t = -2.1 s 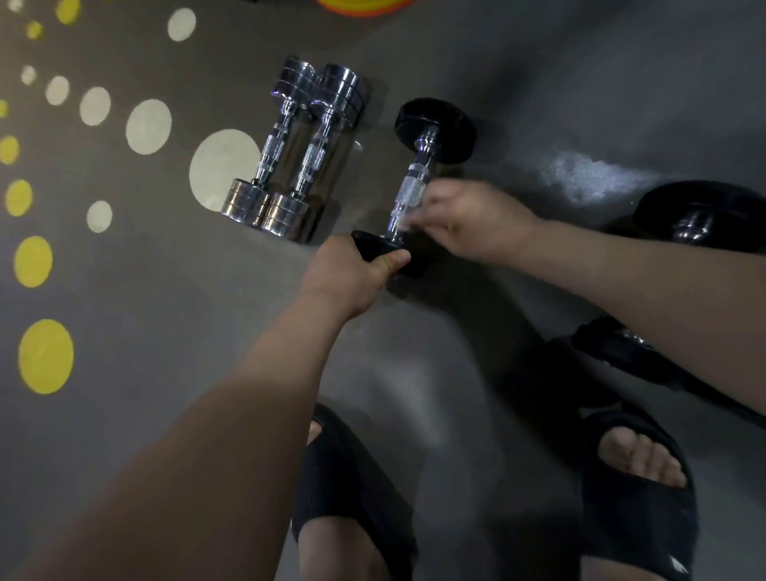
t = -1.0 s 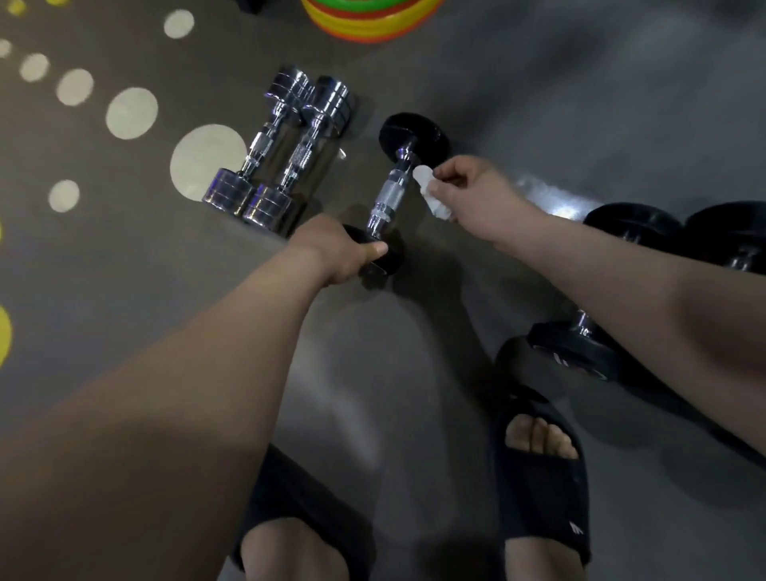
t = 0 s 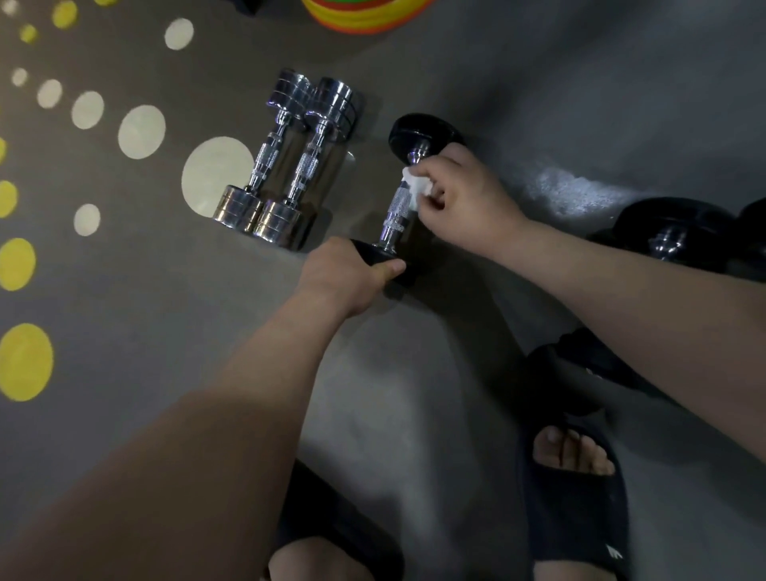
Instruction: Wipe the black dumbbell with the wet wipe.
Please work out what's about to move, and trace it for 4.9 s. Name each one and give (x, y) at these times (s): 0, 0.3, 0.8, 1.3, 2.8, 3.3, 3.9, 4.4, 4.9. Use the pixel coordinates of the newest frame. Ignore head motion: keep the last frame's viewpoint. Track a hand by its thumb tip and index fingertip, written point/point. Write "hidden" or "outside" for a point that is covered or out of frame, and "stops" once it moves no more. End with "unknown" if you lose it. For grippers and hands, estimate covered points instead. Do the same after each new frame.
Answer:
small black dumbbell with chrome handle: (402, 204) (402, 203) (400, 202) (400, 200) (393, 200) (379, 194) (381, 192) stops
white wet wipe: (416, 186) (409, 179) (407, 183) (384, 231) (408, 181) (392, 163) (366, 218) (390, 176) (369, 219)
left hand: (401, 259)/(378, 270) (401, 257)/(376, 271) (398, 256)/(378, 263) (395, 255)/(375, 259) (385, 251)/(368, 261) (376, 245)/(348, 249) (379, 257)/(331, 239) (393, 265)/(334, 237) (391, 263)/(334, 237)
right hand: (424, 199)/(414, 176) (416, 181)/(408, 168) (414, 182)/(410, 182) (398, 243)/(382, 238) (401, 190)/(403, 169) (401, 171)/(395, 154) (388, 224)/(370, 216) (410, 182)/(393, 164) (384, 236)/(371, 223)

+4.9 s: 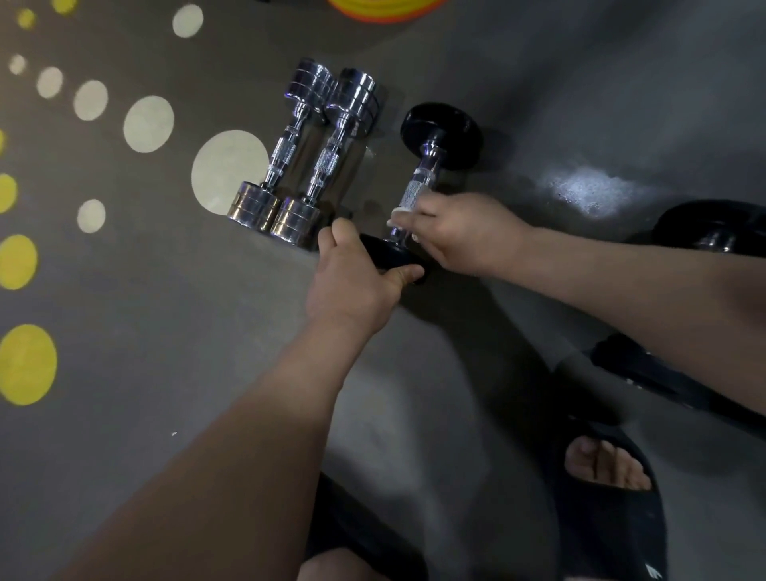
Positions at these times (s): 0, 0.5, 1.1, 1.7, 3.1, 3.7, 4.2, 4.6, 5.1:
small black dumbbell with chrome handle: (416, 193) (412, 191) (404, 191) (394, 186) (377, 181) stops
white wet wipe: (397, 219) (408, 193) (402, 201) (397, 163) (387, 160) (379, 151) (380, 175) (374, 160) (381, 167)
left hand: (421, 267)/(360, 238) (409, 261)/(352, 234) (389, 250)/(344, 233) (363, 240)/(325, 229) (363, 239)/(323, 230) (352, 235)/(315, 218) (354, 232)/(306, 212) stops
right hand: (415, 238)/(398, 224) (425, 196)/(403, 181) (420, 229)/(402, 207) (411, 183)/(400, 157) (403, 180)/(389, 149) (392, 167)/(384, 139) (390, 179)/(398, 169) (386, 169)/(388, 166) (381, 170)/(390, 168)

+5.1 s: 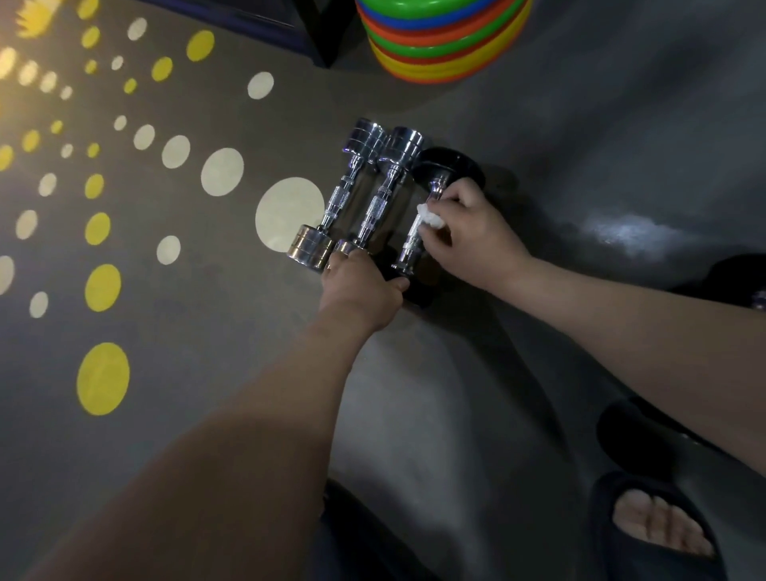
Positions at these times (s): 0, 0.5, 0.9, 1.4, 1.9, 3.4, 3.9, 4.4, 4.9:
white wet wipe: (430, 217) (419, 217) (421, 216) (425, 233) (426, 253) (450, 228) (442, 216) (434, 203) (437, 207)
left hand: (403, 277)/(363, 255) (402, 278)/(364, 256) (402, 278)/(366, 255) (400, 277)/(366, 259) (402, 280)/(360, 257) (446, 226)/(429, 214) (430, 209)/(427, 205) (416, 195)/(413, 189) (429, 195)/(430, 195)
right hand: (430, 220)/(437, 217) (423, 215)/(436, 219) (430, 216)/(439, 227) (434, 238)/(441, 247) (430, 261)/(433, 268) (453, 230)/(461, 230) (453, 216)/(451, 212) (449, 208)/(461, 208) (451, 230)/(449, 225)

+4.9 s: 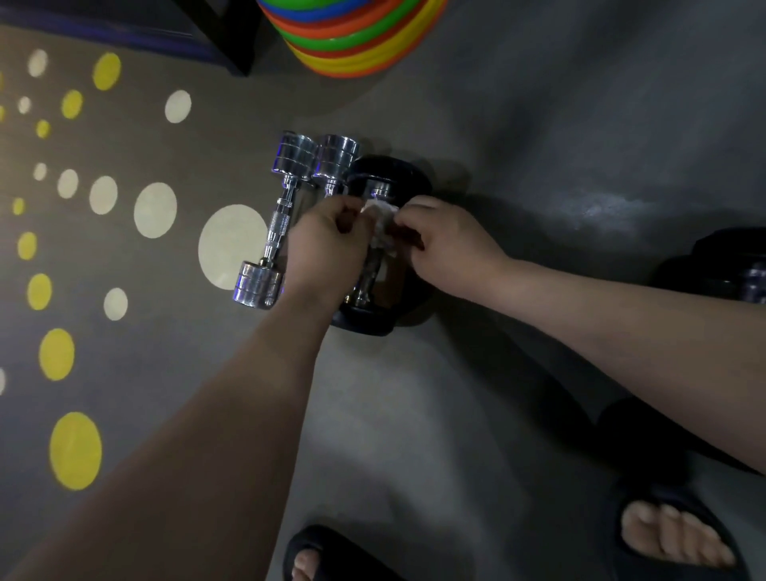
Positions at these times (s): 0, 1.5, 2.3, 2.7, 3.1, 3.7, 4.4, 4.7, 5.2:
white wet wipe: (381, 223) (362, 253) (366, 234) (370, 213) (360, 283) (382, 258) (386, 240) (383, 226) (387, 222)
left hand: (367, 213)/(370, 210) (371, 249)/(365, 279) (376, 220)/(375, 241) (378, 202)/(376, 231) (369, 277)/(350, 289) (375, 236)/(377, 249) (356, 235)/(352, 215) (387, 248)/(384, 199) (367, 218)/(365, 210)
right hand: (402, 244)/(399, 239) (404, 191)/(422, 177) (403, 193)/(421, 183) (404, 193)/(424, 183) (404, 193)/(422, 178) (421, 232)/(406, 224) (400, 229)/(401, 235) (400, 221)/(396, 220) (409, 222)/(400, 230)

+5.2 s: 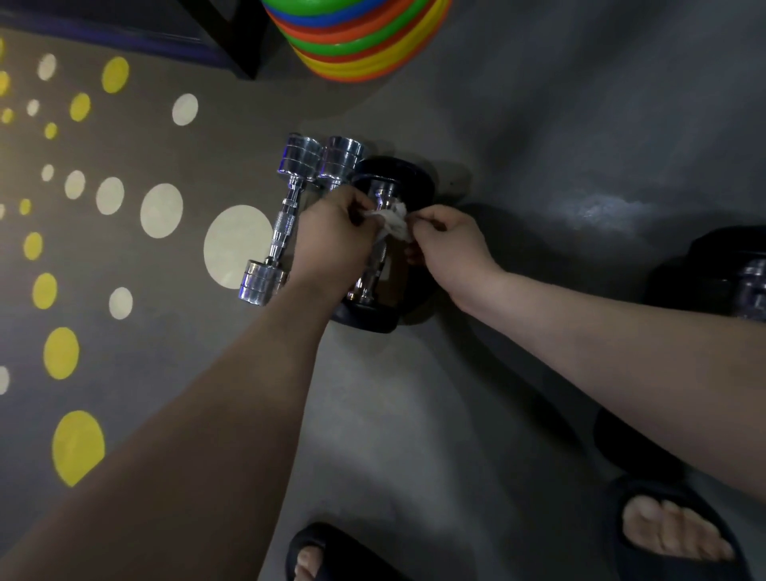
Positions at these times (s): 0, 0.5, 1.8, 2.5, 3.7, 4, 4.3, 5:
white wet wipe: (391, 222) (383, 211) (385, 210) (387, 211) (384, 225) (386, 216) (364, 276) (382, 278)
left hand: (371, 217)/(369, 210) (330, 243)/(347, 232) (331, 282)/(335, 287) (333, 281)/(335, 283) (333, 281)/(334, 281) (331, 281)/(334, 281) stops
right hand: (412, 222)/(403, 229) (385, 213)/(395, 244) (387, 187)/(387, 220) (389, 201)/(393, 232) (386, 243)/(382, 224) (394, 229)/(383, 209) (378, 299)/(382, 299) (387, 287)/(387, 278)

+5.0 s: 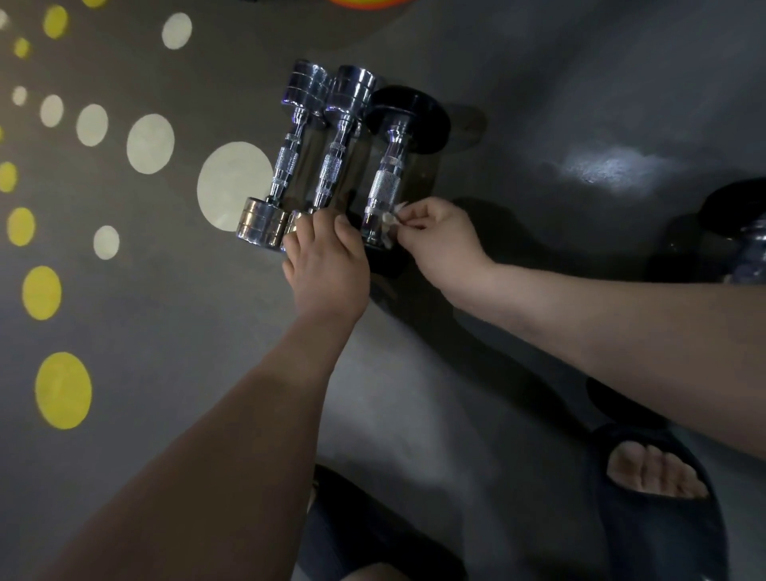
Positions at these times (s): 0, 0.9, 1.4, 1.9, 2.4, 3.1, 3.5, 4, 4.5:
white wet wipe: (390, 222) (401, 157) (390, 149) (407, 250) (615, 290) outside outside outside outside
left hand: (334, 219)/(338, 225) (333, 219)/(340, 226) (332, 219)/(332, 225) (328, 220)/(313, 230) (545, 298)/(541, 251) outside (710, 272)/(713, 285) outside outside/(734, 303)
right hand: (395, 231)/(395, 222) (390, 165)/(394, 157) (395, 161)/(394, 155) (411, 250)/(405, 250) (631, 273)/(617, 276) outside outside outside outside

